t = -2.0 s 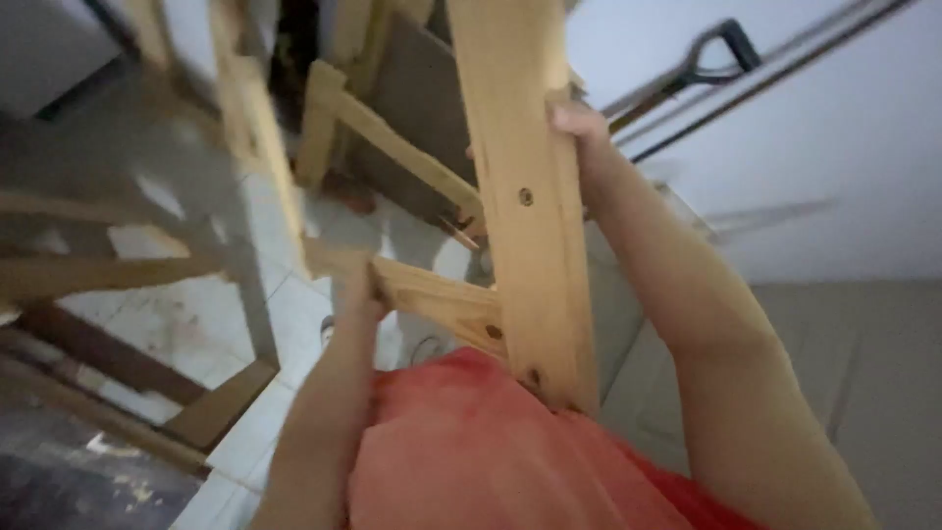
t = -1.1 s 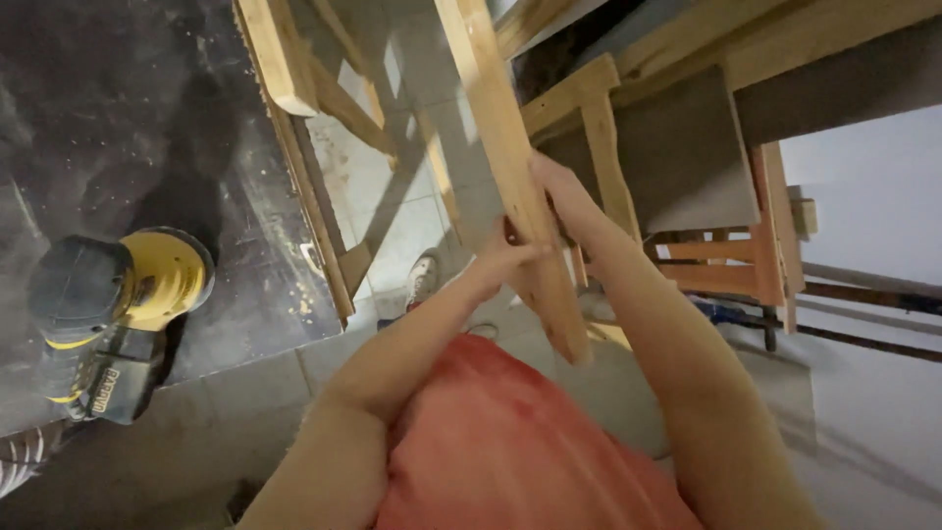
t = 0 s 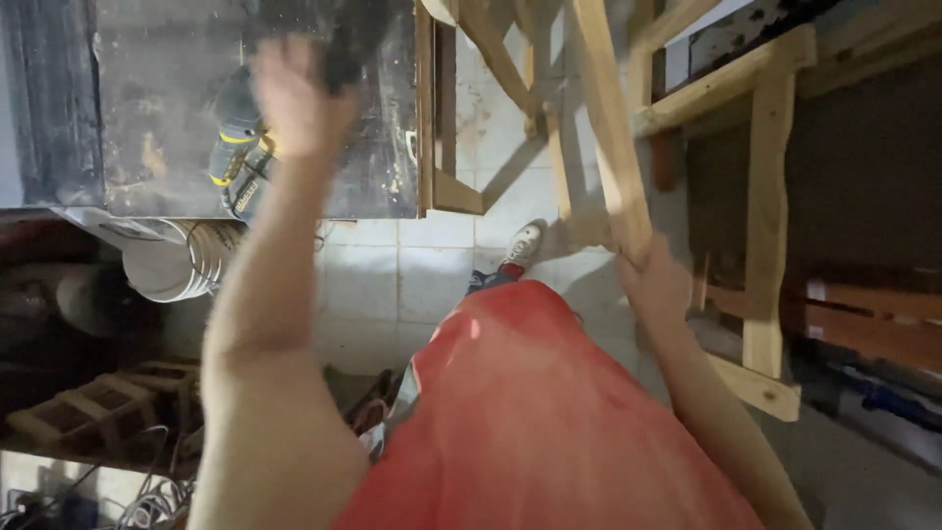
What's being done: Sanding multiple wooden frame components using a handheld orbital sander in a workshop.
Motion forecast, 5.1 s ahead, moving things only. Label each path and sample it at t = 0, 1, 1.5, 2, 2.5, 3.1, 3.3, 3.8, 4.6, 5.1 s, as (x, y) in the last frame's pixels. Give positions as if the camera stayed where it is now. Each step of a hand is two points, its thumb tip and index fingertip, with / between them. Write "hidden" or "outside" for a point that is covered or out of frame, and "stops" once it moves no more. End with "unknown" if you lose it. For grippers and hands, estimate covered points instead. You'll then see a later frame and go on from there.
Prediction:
light wooden frame: (609, 118) (599, 172) (628, 240) (603, 183) (664, 230) (638, 227) (590, 139) (597, 167) (570, 102) (589, 155)
yellow and black orbital sander: (243, 144) (417, 157) (639, 201) (598, 132) (671, 194) (673, 170) (680, 215) (566, 46) (651, 161) (569, 24)
left hand: (338, 78)/(311, 51) (422, 180)/(416, 109) (611, 212)/(669, 161) (601, 117)/(643, 51) (654, 193)/(717, 146) (656, 172)/(734, 127) (665, 230)/(731, 201) (589, 24)/outside (636, 187)/(699, 142) (603, 2)/outside
right hand: (620, 257)/(648, 249) (641, 328)/(668, 318) (630, 288)/(651, 289) (624, 286)/(645, 288) (662, 281)/(688, 266) (649, 291)/(670, 296) (635, 292)/(657, 298) (630, 288)/(653, 306) (629, 290)/(648, 302) (626, 285)/(645, 303)

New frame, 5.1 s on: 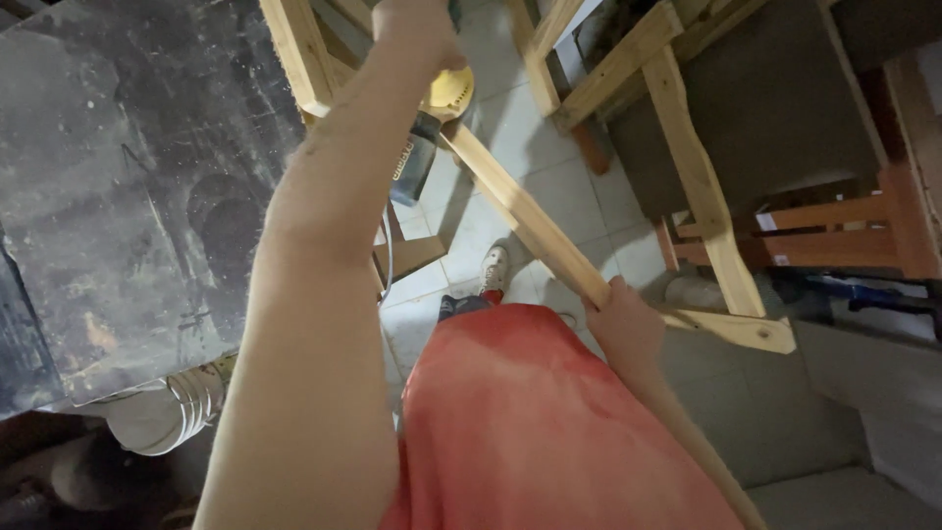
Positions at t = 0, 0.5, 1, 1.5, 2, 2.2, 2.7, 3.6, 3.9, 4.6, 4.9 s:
light wooden frame: (508, 191) (492, 162) (509, 179) (488, 148) (517, 177) (515, 174) (488, 168) (512, 199) (557, 251) (501, 189) (468, 138)
yellow and black orbital sander: (439, 96) (591, 189) (420, 100) (539, 210) (426, 116) (413, 100) (564, 226) (461, 139) (532, 193) (420, 113) (531, 177)
left hand: (464, 63)/(438, 29) (575, 200)/(634, 167) (429, 69)/(429, 7) (538, 244)/(563, 184) (426, 114)/(406, 54) (411, 79)/(393, 14) (571, 243)/(607, 195) (468, 120)/(490, 55) (526, 209)/(567, 158) (430, 86)/(439, 16) (524, 215)/(564, 156)
right hand: (586, 298)/(609, 308) (591, 296)/(617, 301) (588, 290)/(618, 304) (591, 290)/(621, 300) (590, 293)/(621, 286) (591, 294)/(620, 286) (579, 304)/(603, 301) (579, 300)/(602, 309) (580, 300)/(605, 310) (573, 297)/(597, 310) (578, 296)/(607, 294)

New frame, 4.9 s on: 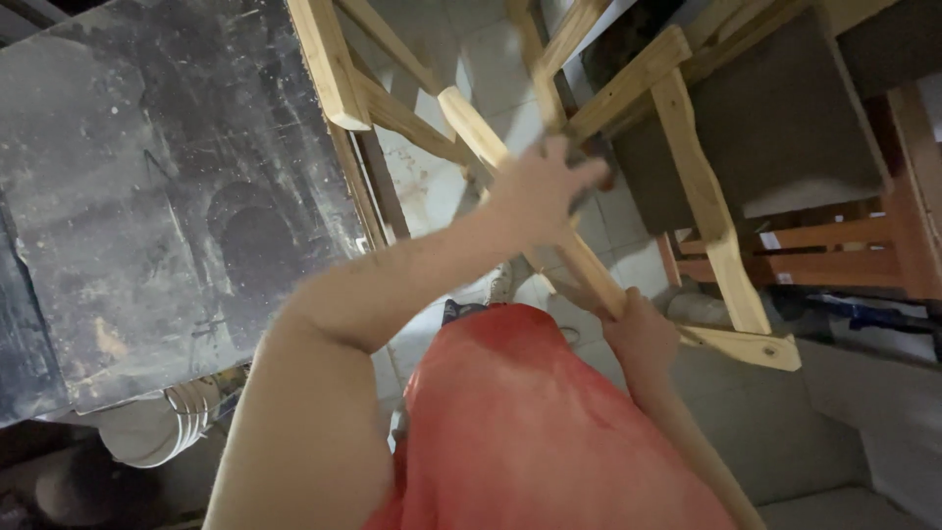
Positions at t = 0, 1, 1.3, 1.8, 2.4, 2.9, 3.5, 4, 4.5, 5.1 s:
light wooden frame: (493, 152) (586, 234) (554, 183) (571, 250) (520, 180) (555, 238) (548, 235) (551, 225) (552, 195) (557, 204)
yellow and black orbital sander: (567, 191) (544, 200) (599, 254) (557, 205) (650, 291) (688, 354) (698, 361) (670, 335) (628, 290) (664, 328)
left hand: (559, 228)/(600, 171) (537, 232)/(553, 178) (592, 298)/(637, 255) (568, 196)/(601, 133) (657, 294)/(689, 241) (687, 382)/(719, 333) (690, 388)/(728, 348) (663, 365)/(696, 316) (610, 321)/(647, 257) (640, 363)/(685, 315)
right hand: (600, 310)/(628, 308) (617, 305)/(642, 294) (615, 306)/(642, 294) (621, 348)/(627, 327) (600, 340)/(611, 311) (605, 344)/(609, 321) (602, 346)/(606, 320) (608, 341)/(616, 320) (617, 333)/(630, 309) (608, 319)/(624, 298)

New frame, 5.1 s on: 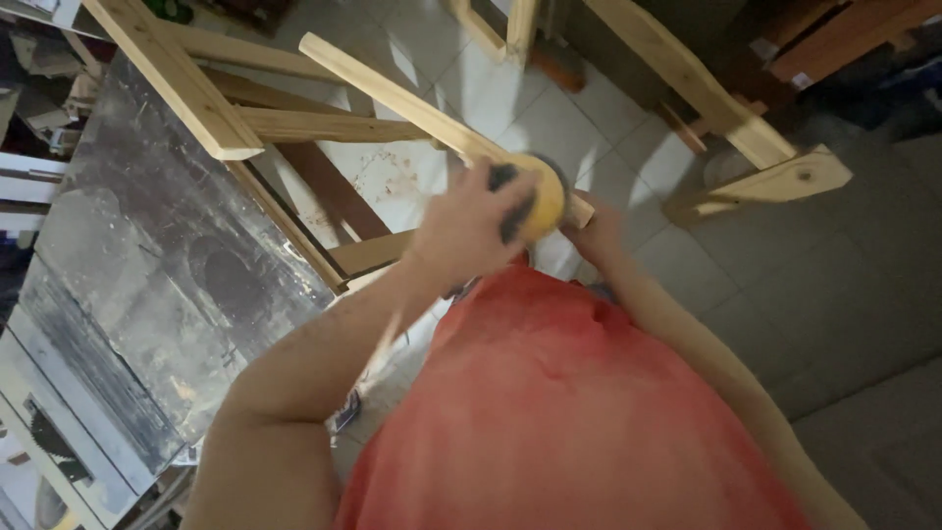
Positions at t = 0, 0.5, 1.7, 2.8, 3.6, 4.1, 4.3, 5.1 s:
light wooden frame: (449, 132) (466, 116) (444, 123) (417, 113) (430, 128) (442, 122) (439, 115) (440, 145)
yellow and black orbital sander: (523, 203) (509, 176) (541, 190) (508, 168) (534, 180) (527, 189) (512, 180) (545, 236)
left hand: (518, 248)/(536, 180) (498, 217)/(516, 156) (554, 228)/(566, 153) (526, 192)/(532, 120) (534, 196)/(559, 134) (541, 229)/(540, 158) (522, 225)/(534, 158) (543, 254)/(561, 212)
right hand: (557, 221)/(567, 191) (570, 226)/(579, 197) (548, 241)/(559, 208) (548, 251)/(555, 217) (543, 250)/(547, 214) (548, 239)/(560, 220) (553, 244)/(565, 212) (537, 264)/(557, 243)

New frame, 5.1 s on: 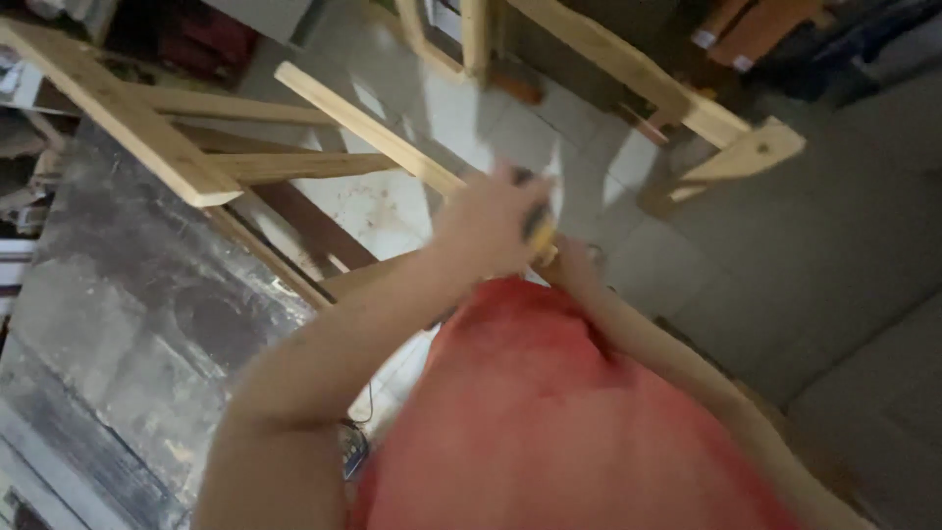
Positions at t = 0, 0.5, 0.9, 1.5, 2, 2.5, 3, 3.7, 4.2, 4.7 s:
light wooden frame: (415, 162) (467, 197) (476, 215) (373, 163) (347, 181) (355, 152) (465, 190) (408, 170) (401, 170) (355, 147)
yellow and black orbital sander: (533, 224) (402, 161) (430, 172) (447, 179) (421, 166) (401, 176) (382, 172) (518, 188) (498, 184) (419, 173)
left hand: (534, 241)/(545, 199) (416, 151)/(411, 85) (448, 157)/(456, 88) (474, 144)/(479, 109) (444, 169)/(427, 135) (426, 193)/(411, 127) (381, 192)/(380, 113) (519, 221)/(541, 162) (512, 213)/(508, 154) (441, 193)/(421, 116)
right hand: (526, 263)/(542, 241) (532, 260)/(532, 224) (529, 263)/(524, 234) (522, 264)/(517, 240) (516, 266)/(516, 235) (533, 245)/(532, 211) (538, 233)/(541, 219) (535, 245)/(524, 222) (535, 239)/(529, 212) (537, 242)/(526, 207)

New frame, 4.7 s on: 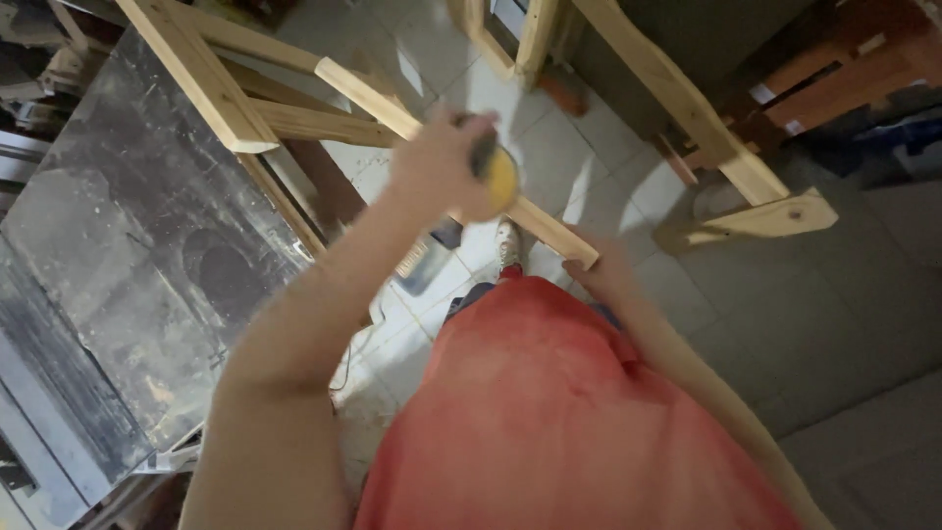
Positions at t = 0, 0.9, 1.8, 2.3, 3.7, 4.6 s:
light wooden frame: (409, 128) (473, 146) (464, 140) (434, 106) (442, 171) (480, 161)
yellow and black orbital sander: (483, 177) (549, 235) (568, 186) (519, 171) (310, 83) (371, 110)
left hand: (502, 202)/(498, 120) (546, 285)/(588, 237) (579, 191)/(593, 153) (527, 184)/(544, 119) (311, 40)/outside (371, 125)/(379, 50)
right hand: (568, 263)/(564, 226) (578, 251)/(586, 227) (573, 257)/(573, 226) (578, 247)/(585, 221) (565, 275)/(563, 246) (575, 261)/(585, 257)

